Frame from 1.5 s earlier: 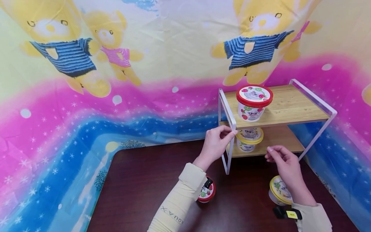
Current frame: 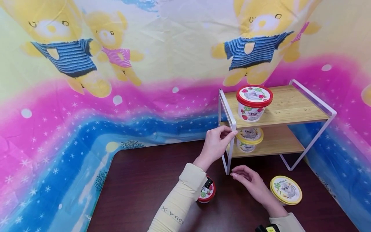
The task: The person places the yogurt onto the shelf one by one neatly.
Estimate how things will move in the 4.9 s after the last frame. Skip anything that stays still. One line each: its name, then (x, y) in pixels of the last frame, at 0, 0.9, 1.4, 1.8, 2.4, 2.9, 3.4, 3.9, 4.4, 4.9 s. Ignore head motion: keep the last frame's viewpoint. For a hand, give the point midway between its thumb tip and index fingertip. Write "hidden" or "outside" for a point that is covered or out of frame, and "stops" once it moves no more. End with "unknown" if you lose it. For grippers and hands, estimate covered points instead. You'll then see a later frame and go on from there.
red-lidded yogurt cup: (207, 192) (207, 192) (207, 192) (207, 192) (207, 191) (207, 191) (207, 190) (209, 189) (213, 185) (216, 183)
right hand: (236, 173) (223, 183) (217, 187) (211, 191) (206, 189) (205, 189) (205, 189) (207, 188) (214, 182) (218, 179)

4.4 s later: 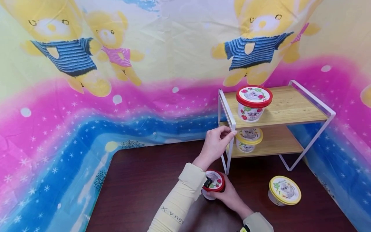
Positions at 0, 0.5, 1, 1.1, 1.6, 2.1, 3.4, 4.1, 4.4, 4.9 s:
red-lidded yogurt cup: (213, 185) (216, 183) (219, 181) (219, 180) (221, 181) (225, 180) (232, 178) (236, 176) (239, 175) (242, 173)
right hand: (214, 182) (217, 179) (222, 176) (223, 176) (224, 177) (227, 177) (238, 172) (242, 171) (245, 170) (249, 167)

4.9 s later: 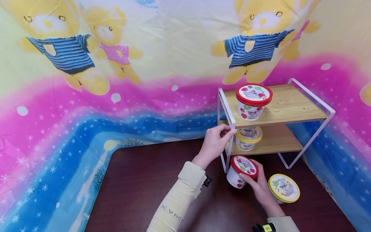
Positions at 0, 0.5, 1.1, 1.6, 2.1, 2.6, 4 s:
red-lidded yogurt cup: (242, 171) (246, 167) (253, 162) (261, 159) (268, 156) (276, 151) (294, 136)
right hand: (249, 166) (254, 163) (261, 159) (269, 156) (276, 153) (285, 149) (303, 135)

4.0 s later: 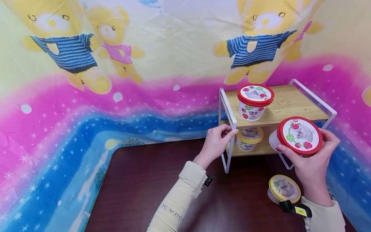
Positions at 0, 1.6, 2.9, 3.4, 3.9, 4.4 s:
red-lidded yogurt cup: (296, 137) (308, 109) (301, 99) stops
right hand: (305, 136) (319, 106) (310, 90) stops

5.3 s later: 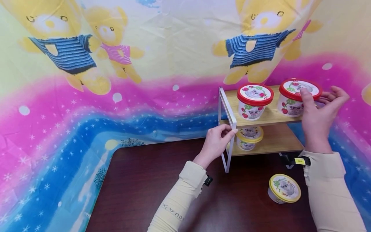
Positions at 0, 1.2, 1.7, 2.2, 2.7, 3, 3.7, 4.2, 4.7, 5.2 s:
right hand: (322, 87) (324, 106) (320, 115) (316, 126) (314, 135) (312, 142) (306, 155) (304, 163) (298, 169) (296, 173)

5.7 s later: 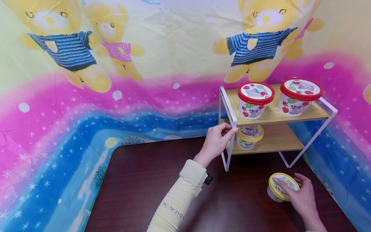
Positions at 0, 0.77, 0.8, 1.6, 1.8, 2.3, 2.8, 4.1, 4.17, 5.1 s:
yellow-lidded yogurt cup: (283, 188) (282, 187) (282, 187) (283, 187) (283, 187) (283, 185) (283, 182) (282, 172) (282, 172) (287, 164)
right hand: (292, 177) (286, 183) (286, 184) (288, 183) (287, 183) (288, 181) (288, 178) (287, 168) (287, 168) (293, 161)

